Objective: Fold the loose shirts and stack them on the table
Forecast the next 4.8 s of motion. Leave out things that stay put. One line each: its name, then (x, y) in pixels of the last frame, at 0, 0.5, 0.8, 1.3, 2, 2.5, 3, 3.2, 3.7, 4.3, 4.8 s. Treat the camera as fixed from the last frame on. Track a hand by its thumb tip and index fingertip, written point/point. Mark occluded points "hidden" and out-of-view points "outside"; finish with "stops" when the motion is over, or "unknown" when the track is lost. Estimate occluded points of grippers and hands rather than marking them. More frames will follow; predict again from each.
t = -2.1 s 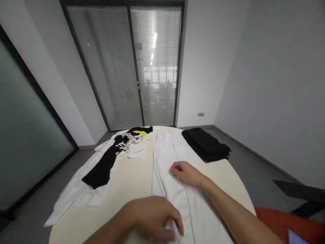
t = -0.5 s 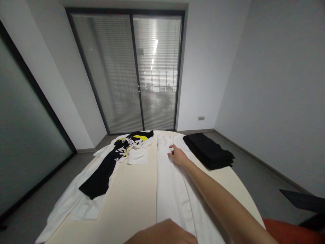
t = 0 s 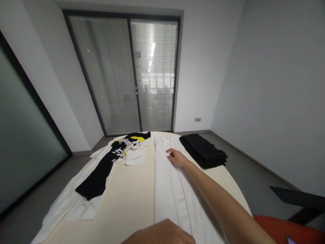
plain white shirt: (174, 186) (174, 185) (174, 185) (175, 178) (171, 173) (170, 172) (170, 173) (174, 175) (172, 176) (172, 179) (171, 179)
right hand: (169, 157)/(167, 153) (169, 158)/(167, 154) (170, 160)/(168, 155) (172, 157)/(170, 156) (164, 141)/(165, 142) (154, 148)/(155, 143) (160, 145)/(159, 142) (173, 149)/(171, 147) (169, 159)/(171, 152) (174, 158)/(169, 158) (171, 155)/(171, 156)

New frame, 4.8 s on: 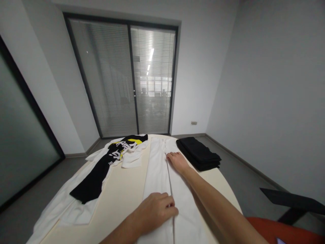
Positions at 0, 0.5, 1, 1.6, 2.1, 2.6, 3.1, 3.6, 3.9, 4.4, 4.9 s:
plain white shirt: (168, 182) (167, 184) (167, 186) (167, 177) (167, 173) (166, 169) (167, 179) (165, 185) (165, 197) (165, 200) (166, 208)
left hand: (174, 212)/(172, 213) (172, 229)/(170, 222) outside/(173, 241) (168, 209)/(168, 209) (155, 173)/(158, 178) (155, 181)/(153, 177) (157, 187)/(157, 184) (152, 191)/(153, 187) (154, 202)/(158, 198) (155, 189)/(153, 183) (152, 177)/(150, 179)
right hand: (168, 158)/(168, 159) (168, 169)/(165, 163) (170, 169)/(168, 163) (176, 213)/(170, 201) (167, 188)/(166, 186) (171, 184)/(168, 174) (171, 188)/(168, 183) (170, 187)/(167, 184) (171, 192)/(167, 190) (169, 182)/(166, 180) (169, 172)/(166, 170)

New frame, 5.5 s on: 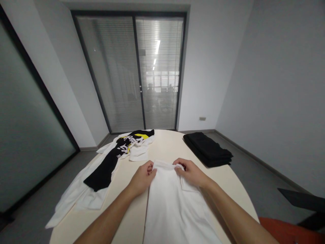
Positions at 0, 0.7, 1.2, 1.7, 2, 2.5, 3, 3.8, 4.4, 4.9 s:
plain white shirt: (173, 203) (174, 200) (174, 202) (175, 199) (174, 196) (174, 172) (171, 165) (170, 162) (170, 164) (172, 185)
left hand: (157, 171)/(156, 172) (153, 165)/(152, 159) (154, 168)/(155, 163) (156, 169)/(154, 158) (159, 179)/(159, 164) (155, 174)/(154, 169) (151, 177)/(152, 170) (152, 176)/(150, 174) (162, 190)/(168, 184) (167, 196)/(166, 200)
right hand: (176, 169)/(172, 167) (190, 167)/(190, 165) (186, 161)/(185, 155) (185, 160)/(182, 154) (177, 178)/(174, 168) (180, 160)/(182, 153) (182, 172)/(179, 164) (195, 181)/(192, 172) (187, 187)/(183, 184) (183, 199)/(184, 203)

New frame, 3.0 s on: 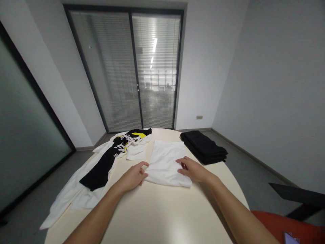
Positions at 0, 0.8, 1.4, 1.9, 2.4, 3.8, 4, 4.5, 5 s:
plain white shirt: (168, 163) (167, 160) (167, 162) (169, 182) (169, 198) (168, 197) (168, 197) (169, 194) (168, 180)
left hand: (148, 175)/(149, 168) (149, 174)/(148, 172) (160, 188)/(165, 181) (164, 193)/(163, 197) (163, 188)/(165, 177) (148, 163)/(147, 156) (148, 163)/(150, 157) (152, 157)/(149, 153) (153, 151)/(150, 148)
right hand: (179, 170)/(176, 162) (191, 178)/(189, 169) (184, 184)/(180, 181) (180, 196)/(181, 200) (178, 186)/(173, 183) (181, 159)/(181, 158) (180, 160)/(179, 156) (181, 156)/(182, 156) (184, 155)/(184, 152)

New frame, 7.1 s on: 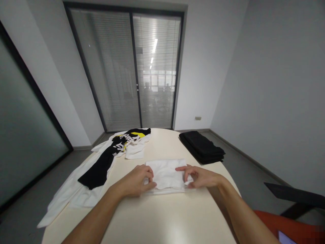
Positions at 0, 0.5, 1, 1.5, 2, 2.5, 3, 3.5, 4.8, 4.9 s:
plain white shirt: (167, 177) (166, 177) (165, 180) (169, 178) (172, 176) (173, 175) (180, 165) (195, 141) (202, 140) (202, 140)
left hand: (153, 189)/(150, 188) (154, 182)/(153, 162) (149, 167)/(150, 165) (158, 183)/(159, 183) (163, 186)/(168, 172) (166, 183)/(166, 167) (164, 176)/(161, 165) (164, 177)/(162, 167) (135, 156)/(133, 150) (123, 155)/(119, 149)
right hand: (191, 190)/(188, 184) (177, 171)/(175, 159) (181, 195)/(173, 178) (182, 162)/(179, 159) (178, 164)/(183, 163) (180, 163)/(183, 167) (181, 152)/(179, 147) (192, 129)/(189, 127) (174, 150)/(176, 149) (174, 154)/(175, 152)

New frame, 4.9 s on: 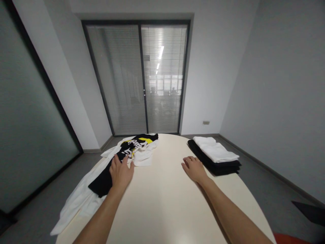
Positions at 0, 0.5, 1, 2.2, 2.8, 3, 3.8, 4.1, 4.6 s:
black T-shirt with yellow and white print: (120, 156) (123, 155) (132, 162) (163, 174) (168, 180) (169, 181) (171, 191) stops
left hand: (132, 162)/(128, 156) (119, 160)/(120, 157) (142, 164)/(138, 152) (173, 186)/(172, 175) (170, 196)/(172, 195) (168, 195)/(167, 198) (169, 196)/(167, 205) (164, 182)/(165, 170) (158, 172)/(159, 174)
right hand: (184, 163)/(184, 161) (185, 166)/(184, 161) (185, 166)/(184, 162) (184, 157)/(182, 163) (182, 167)/(181, 160) (183, 165)/(183, 165) (184, 169)/(184, 165) (185, 165)/(181, 166) (191, 156)/(192, 156)

